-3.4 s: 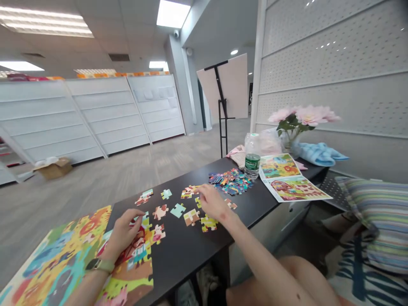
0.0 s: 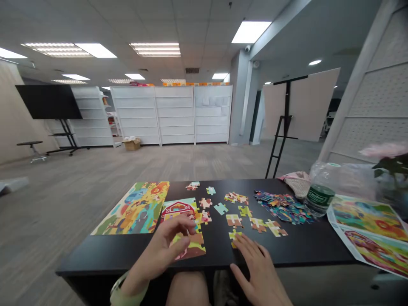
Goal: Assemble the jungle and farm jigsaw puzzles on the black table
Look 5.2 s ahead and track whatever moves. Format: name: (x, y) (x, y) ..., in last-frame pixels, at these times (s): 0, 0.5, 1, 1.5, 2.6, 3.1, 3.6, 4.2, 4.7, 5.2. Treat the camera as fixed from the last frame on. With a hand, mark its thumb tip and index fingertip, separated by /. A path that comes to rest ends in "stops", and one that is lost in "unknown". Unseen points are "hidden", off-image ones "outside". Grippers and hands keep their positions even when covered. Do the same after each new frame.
pale pink puzzle piece with brown patch: (205, 202) (205, 202) (205, 202) (205, 202) (205, 202) (205, 202) (203, 193) (196, 188) (204, 197) (213, 212)
lime green puzzle piece with white markings: (235, 238) (219, 230) (217, 226) stops
plain mint puzzle piece: (221, 208) (221, 208) (221, 208) (221, 208) (221, 208) (220, 208) hidden hidden (228, 202) (228, 202)
left hand: (187, 236)/(192, 227) (201, 206)/(206, 207) (200, 206)/(205, 206) (202, 211)/(207, 209) (199, 205)/(204, 206) (204, 206)/(207, 195) (201, 194)/(204, 190) (194, 188)/(195, 185) (202, 193)/(200, 190) (212, 203)/(212, 203)
right hand: (236, 262)/(232, 240) (224, 247)/(217, 234) (228, 189)/(223, 190) (232, 200)/(235, 194) (229, 200)/(232, 197) (221, 212)/(220, 203) (213, 210)/(210, 202) (218, 205)/(214, 204) (240, 178)/(236, 179) (211, 205)/(208, 200)

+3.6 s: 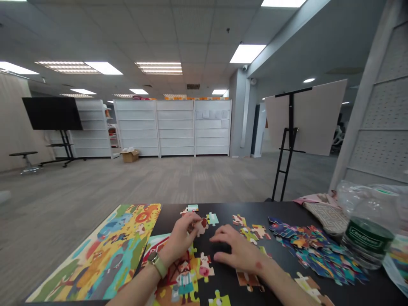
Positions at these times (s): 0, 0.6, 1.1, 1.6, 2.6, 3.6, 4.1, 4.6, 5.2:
pale pink puzzle piece with brown patch: (201, 226) (191, 219) (201, 231) (214, 261) (219, 266) (210, 290) outside (224, 288) (203, 295)
left hand: (197, 228)/(202, 223) (188, 218)/(190, 215) (199, 228)/(196, 221) (212, 247)/(213, 245) (206, 256)/(210, 251) stops
right hand: (215, 258)/(209, 242) (220, 246)/(215, 243) (249, 206)/(243, 206) (211, 251)/(207, 240) (219, 258)/(222, 258) (209, 280)/(205, 273) (220, 305)/(197, 284) (240, 292)/(224, 279) (211, 275)/(193, 282)

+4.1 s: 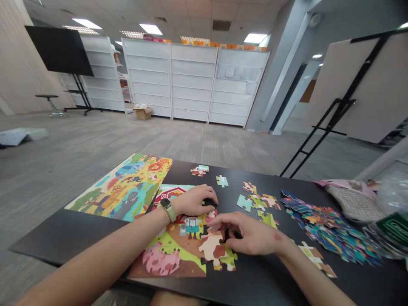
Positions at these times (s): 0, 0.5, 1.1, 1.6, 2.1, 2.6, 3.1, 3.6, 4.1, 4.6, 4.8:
pale pink puzzle piece with brown patch: (213, 247) (228, 236) (208, 238) (209, 240) (233, 202) (238, 201) stops
lime green puzzle piece with white markings: (227, 259) (227, 259) (227, 259) (227, 259) (227, 259) (241, 240) (229, 208) (214, 202) stops
left hand: (215, 210)/(218, 207) (213, 208)/(218, 207) (214, 208)/(217, 206) (213, 208)/(218, 207) (214, 209)/(218, 207) (214, 207)/(219, 206) (211, 191)/(215, 191) (210, 198)/(209, 198) (205, 199)/(204, 198) (207, 202)/(207, 201) (209, 205)/(206, 203)
right hand: (226, 251)/(205, 230) (244, 244)/(230, 231) (220, 227)/(203, 228) (223, 248)/(211, 245) (236, 206)/(235, 207) (240, 262)/(234, 237) (230, 206)/(225, 203) (223, 201)/(217, 199) (221, 207)/(212, 208) (230, 203)/(216, 202) (257, 194)/(240, 189)

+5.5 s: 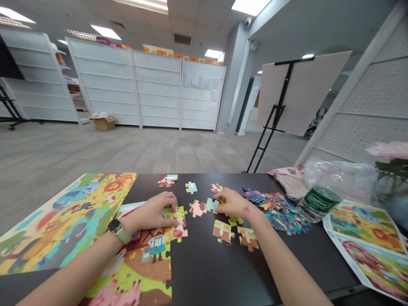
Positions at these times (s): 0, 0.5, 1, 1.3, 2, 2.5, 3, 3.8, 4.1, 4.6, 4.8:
pink and brown cow-spotted puzzle piece: (166, 183) (166, 183) (166, 183) (166, 183) (165, 191) (166, 190) (176, 198) (188, 200) (195, 223) (196, 226) (196, 227)
left hand: (177, 222)/(172, 214) (178, 223)/(172, 214) (179, 218)/(174, 212) (169, 194)/(170, 186) (162, 192)/(166, 189) (160, 191)/(168, 188) (173, 198)/(178, 192) (185, 199)/(187, 196) (183, 211)/(191, 207) (186, 222)/(192, 213) (187, 224)/(192, 214)
right hand: (217, 210)/(214, 202) (237, 192)/(227, 186) (231, 195)/(222, 194) (229, 196)/(221, 195) (210, 201)/(201, 205) (208, 199)/(200, 199) (201, 200)/(193, 201) (196, 200)/(193, 187) (194, 213)/(191, 208) (198, 218)/(199, 216) (197, 221)/(200, 219)

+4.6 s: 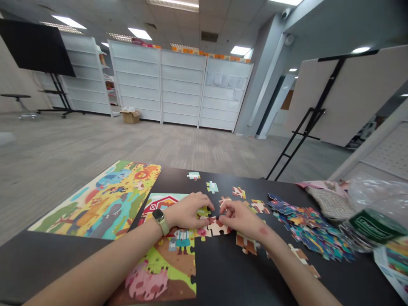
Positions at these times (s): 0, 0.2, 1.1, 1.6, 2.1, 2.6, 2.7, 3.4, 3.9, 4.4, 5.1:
sky blue puzzle piece with green edge: (212, 187) (212, 187) (212, 187) (212, 187) (212, 185) (204, 189) (199, 195) (197, 199) stops
pale blue and white puzzle piece: (194, 175) (194, 175) (194, 175) (194, 175) (194, 175) (194, 175) (194, 175) (194, 175) (194, 176) (233, 186) (239, 192)
left hand: (210, 221)/(215, 213) (210, 223)/(215, 215) (210, 236)/(216, 216) (207, 220)/(213, 211) (178, 185)/(186, 182) (186, 190)/(193, 187) (187, 189)/(193, 187) (193, 198)/(194, 198) (191, 196)/(194, 198) (196, 222)/(195, 201) (193, 223)/(195, 202)
right hand: (221, 220)/(221, 217) (220, 222)/(222, 220) (231, 197)/(229, 202) (228, 203)/(223, 201) (213, 188)/(219, 191) (205, 189)/(205, 185) (202, 195)/(202, 191) (201, 200)/(200, 198) (193, 182)/(195, 176) (235, 186)/(237, 184) (252, 213)/(242, 203)

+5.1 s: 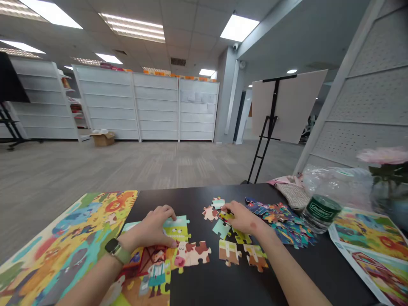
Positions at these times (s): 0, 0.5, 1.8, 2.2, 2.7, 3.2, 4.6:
yellow-green patterned puzzle piece: (226, 217) (226, 218) (201, 215) (207, 214) (207, 230) stops
right hand: (232, 220)/(222, 212) (233, 222)/(222, 209) (202, 220)/(208, 219) (210, 220)/(212, 218) (214, 220)/(210, 219) (218, 219)/(219, 217) (256, 261)/(255, 242)

